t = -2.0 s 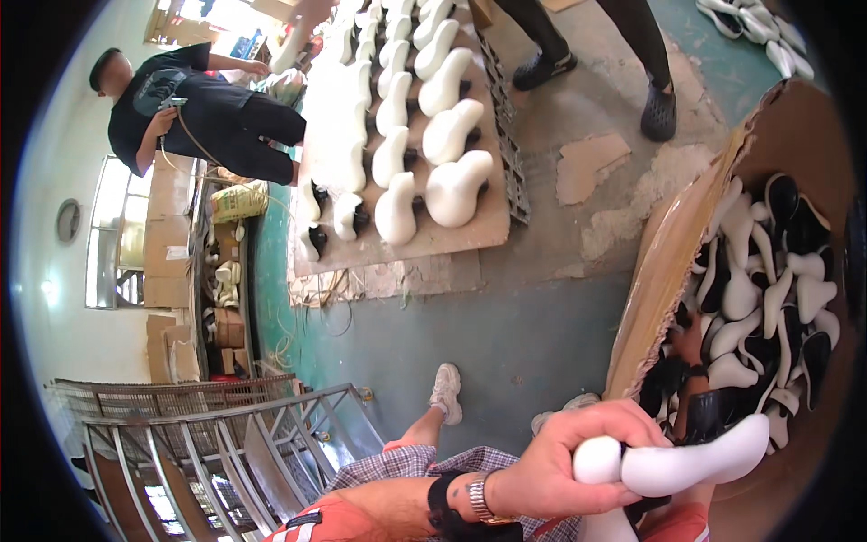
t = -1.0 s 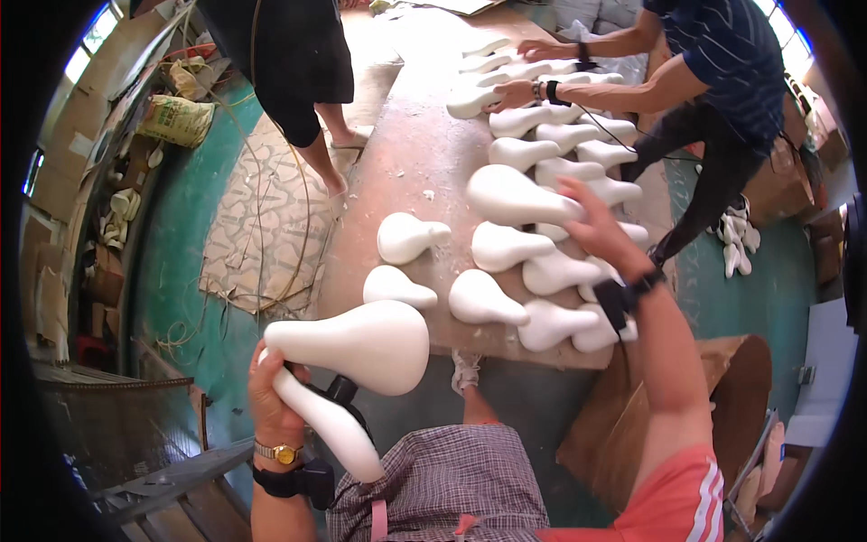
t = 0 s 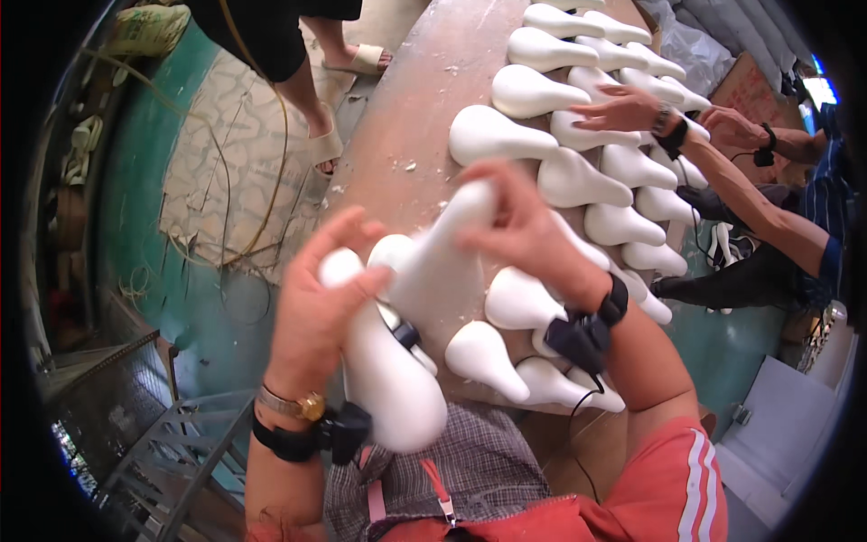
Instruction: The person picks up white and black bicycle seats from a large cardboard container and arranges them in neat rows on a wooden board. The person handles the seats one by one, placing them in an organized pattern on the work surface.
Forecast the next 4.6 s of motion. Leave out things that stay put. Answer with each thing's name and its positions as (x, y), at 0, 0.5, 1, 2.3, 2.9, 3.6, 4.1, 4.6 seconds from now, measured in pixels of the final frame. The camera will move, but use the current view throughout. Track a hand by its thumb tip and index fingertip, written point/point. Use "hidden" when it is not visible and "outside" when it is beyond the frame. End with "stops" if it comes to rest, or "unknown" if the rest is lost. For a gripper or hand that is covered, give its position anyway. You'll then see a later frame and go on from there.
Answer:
white bicycle seat with black post: (389, 373) (300, 425) (319, 476) (310, 491) (271, 473) (272, 491) (296, 483) (383, 497)
white bicycle seat: (444, 264) (475, 203) stops
white bicycle seat: (384, 342) (384, 342) (384, 342) (389, 441) (393, 469) (454, 507) (384, 364) (399, 349)
left hand: (379, 270)/(358, 218) (258, 355)/(253, 328) (295, 430)/(292, 422) (300, 458)/(292, 447) (245, 442)/(236, 436) (235, 471)/(229, 470) (262, 462)/(258, 460) (373, 470)/(369, 467)
right hand: (471, 239)/(470, 186) (529, 234)/(551, 229) (398, 455)/(405, 447) (411, 458)/(415, 442) (413, 482)/(418, 467) (469, 512)/(479, 501) (423, 376)/(424, 358) (511, 493)/(521, 480)

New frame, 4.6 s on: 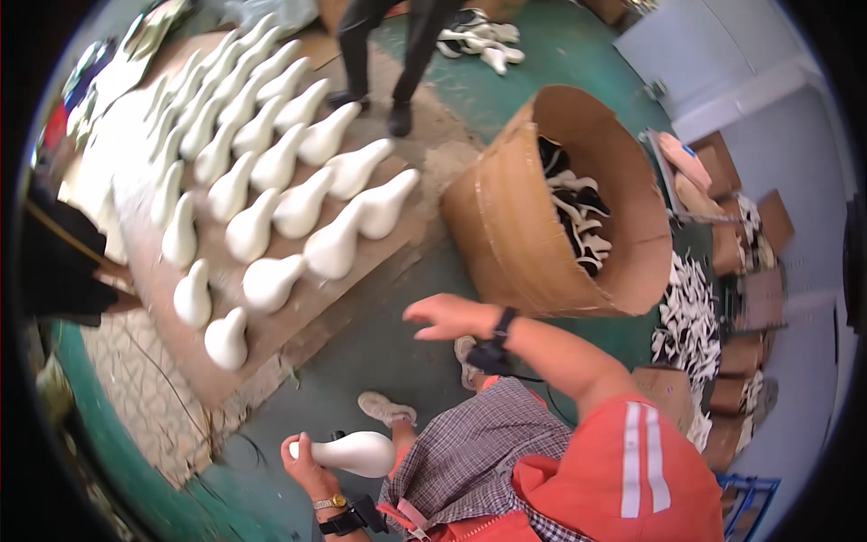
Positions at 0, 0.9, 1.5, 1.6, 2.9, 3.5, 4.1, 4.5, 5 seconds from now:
white bicycle seat with black post: (352, 454) (513, 235) hidden hidden hidden (301, 497) (103, 415) (82, 350) (96, 383)
white bicycle seat: hidden hidden hidden hidden hidden (370, 217) (139, 186) (130, 196) (130, 196)
white bicycle seat: hidden hidden hidden hidden hidden (283, 329) (112, 372) (112, 304) (141, 240)
white bicycle seat: hidden (532, 244) (581, 233) (589, 229) hidden (318, 399) (138, 399) (114, 323) (115, 351)
left hand: (303, 436)/(299, 438) (526, 210)/(517, 212) (533, 216)/(524, 209) (534, 220)/(525, 213) (634, 200)/(635, 194) (291, 447)/(266, 404) (98, 434)/(94, 429) (101, 336)/(98, 316) (94, 362)/(94, 353)
right hand: (422, 331)/(412, 313) (544, 234)/(542, 246) (591, 227)/(592, 216) (599, 223)/(598, 213) (651, 187)/(637, 177) (357, 136)/(350, 137) (143, 156)/(155, 161) (94, 303)/(87, 309) (146, 208)/(157, 197)

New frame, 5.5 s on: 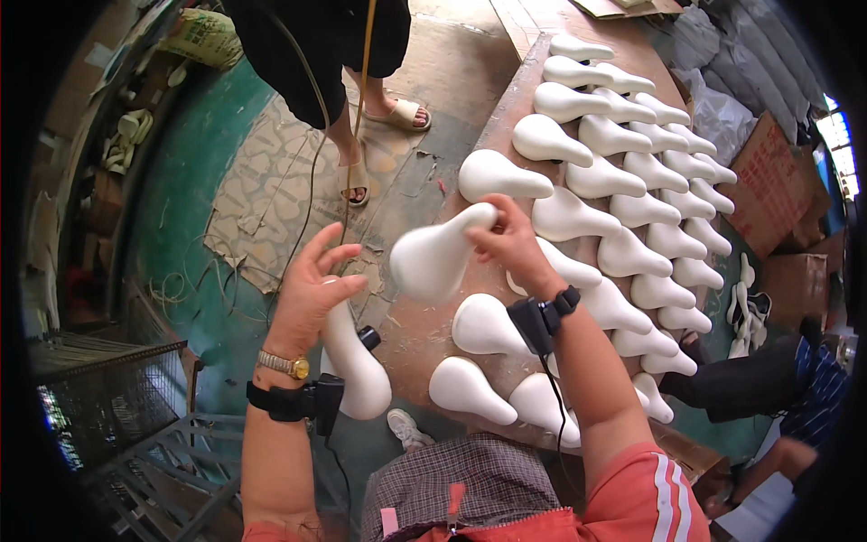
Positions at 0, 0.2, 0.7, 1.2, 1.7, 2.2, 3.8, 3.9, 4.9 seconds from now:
white bicycle seat with black post: (356, 366) (343, 385) (357, 383) (422, 310) (414, 333) (414, 333) (414, 333) (414, 333) hidden
white bicycle seat: (436, 255) (473, 240) (470, 242) (470, 242) hidden hidden hidden hidden hidden
white bicycle seat: hidden hidden hidden hidden hidden (586, 496) (468, 350) (469, 354) hidden
left hand: (363, 283)/(341, 228) (336, 307)/(319, 260) (317, 349)/(307, 314) (291, 414)/(278, 391) (490, 487)/(485, 474) (531, 509)/(527, 503) outside outside unknown
right hand: (470, 232)/(477, 205) (502, 237)/(521, 228) (359, 377)/(373, 334) (433, 364)/(438, 348) (657, 532)/(658, 530) (574, 507)/(587, 499) (454, 325)/(452, 325) (457, 328)/(454, 331) unknown

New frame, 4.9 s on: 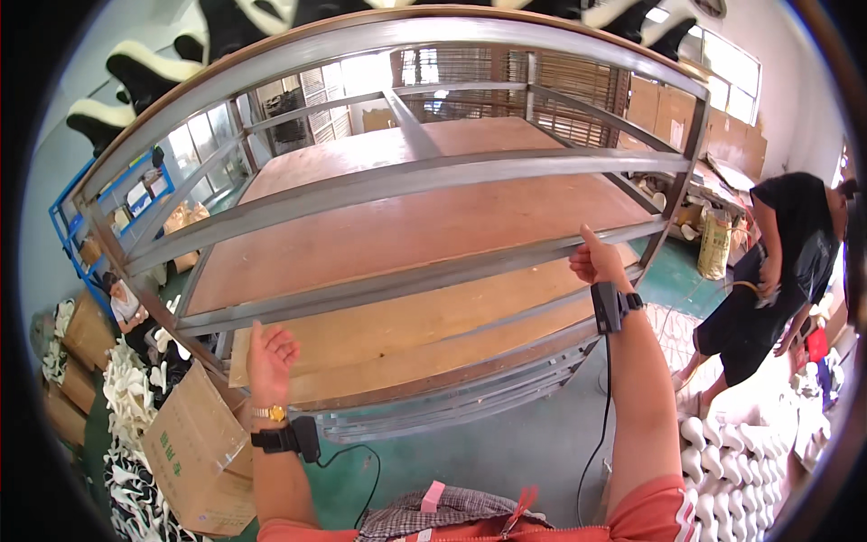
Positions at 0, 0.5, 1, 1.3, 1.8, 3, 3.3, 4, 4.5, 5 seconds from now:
large reddish plywood board: (420, 210) (420, 210) (371, 225) (350, 232) (328, 299) hidden hidden hidden hidden hidden
left hand: (261, 325)/(281, 332) (224, 309)/(227, 302) (225, 319)/(226, 287) (241, 331)/(267, 321) (231, 317)/(250, 322) (200, 441)/(230, 437) outside outside outside outside
right hand: (589, 228)/(583, 250) (538, 263)/(535, 274) (382, 261)/(374, 275) (342, 261)/(329, 275) (480, 378)/(469, 356) unknown

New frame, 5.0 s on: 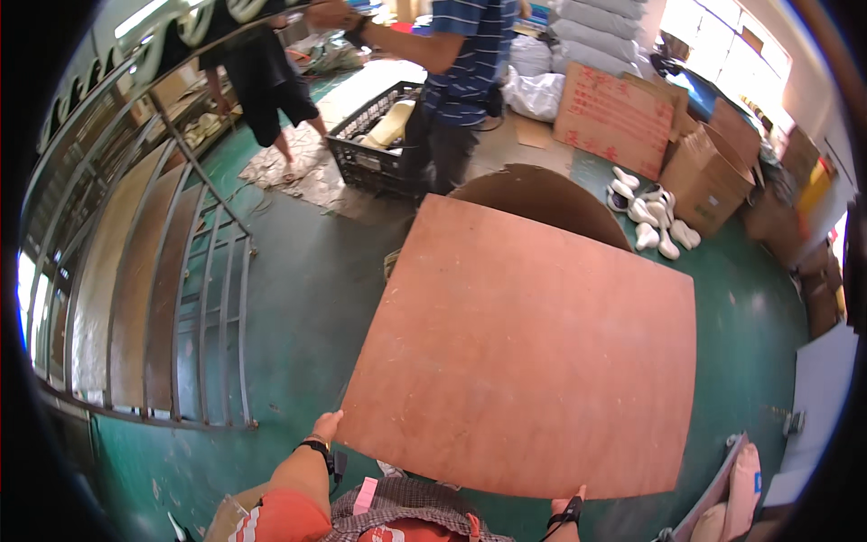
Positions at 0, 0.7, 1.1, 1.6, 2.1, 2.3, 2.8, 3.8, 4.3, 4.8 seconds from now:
large reddish plywood board: (531, 346) (536, 365) (567, 318) (569, 254) (476, 159) (432, 135) (396, 154) (390, 151) stops
white bicycle seat: hidden hidden hidden hidden hidden hidden hidden (517, 329) (489, 185) (389, 153)
white bicycle seat: hidden hidden hidden hidden hidden hidden hidden (558, 336) (570, 256) (419, 156)
left hand: (338, 412)/(336, 417) (386, 396)/(394, 405) (434, 336)/(436, 350) (463, 250)/(467, 261) (364, 185)/(370, 187) (330, 178)/(336, 179) (352, 176)/(355, 183) (516, 337)/(512, 323) (491, 195)/(487, 191) (396, 154)/(385, 149)
right hand: (584, 483)/(574, 475) (585, 499)/(574, 491) (612, 466)/(603, 459) (646, 375)/(636, 373) (577, 192)/(574, 191) (517, 134)/(513, 133) (486, 169)/(485, 171) (556, 349)/(571, 336) (572, 270)/(582, 269) (431, 146)/(429, 152)

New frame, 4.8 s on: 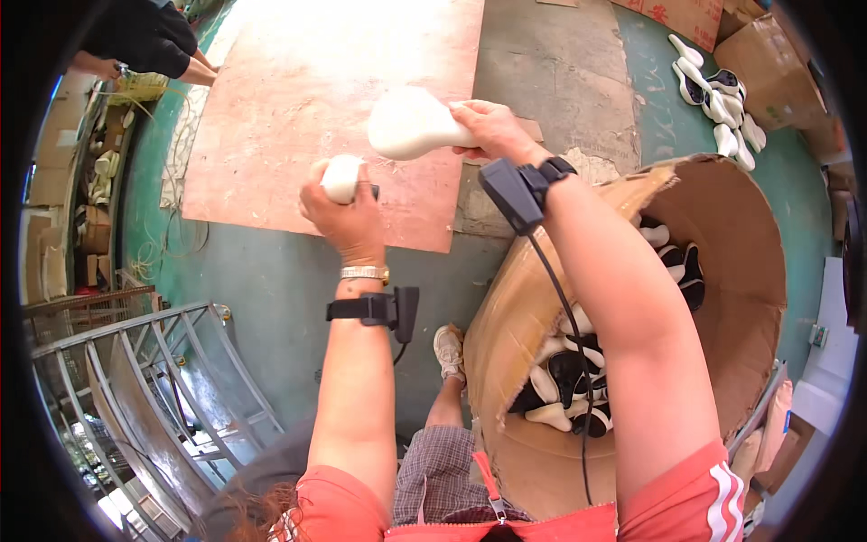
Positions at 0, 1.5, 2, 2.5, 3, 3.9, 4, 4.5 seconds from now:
white bicycle seat: (344, 180) hidden hidden hidden (400, 204) stops
pair of black-bottomed white bicycle seats: hidden (622, 361) (598, 337) (618, 407) (568, 446) (266, 244) (261, 242) (262, 233)
white bicycle seat: hidden (665, 382) (643, 429) (619, 442) (596, 452) (521, 128) (507, 119) (476, 24)
white bicycle seat: hidden hidden (623, 408) (621, 429) (602, 402) (444, 81) (445, 86) (452, 91)
left hand: (363, 168)/(327, 168) (623, 368)/(612, 353) (603, 331)/(594, 333) (604, 408)/(608, 397) (523, 481)/(540, 451) (219, 272)/(248, 252) (215, 266)/(240, 249) (224, 250)/(245, 239)
right hand: (453, 106)/(445, 114) (645, 392)/(646, 372) (647, 400)/(645, 393) (631, 413)/(618, 412) (610, 419)/(620, 408) (460, 70)/(475, 73) (449, 70)/(464, 77) (523, 3)/(522, 18)

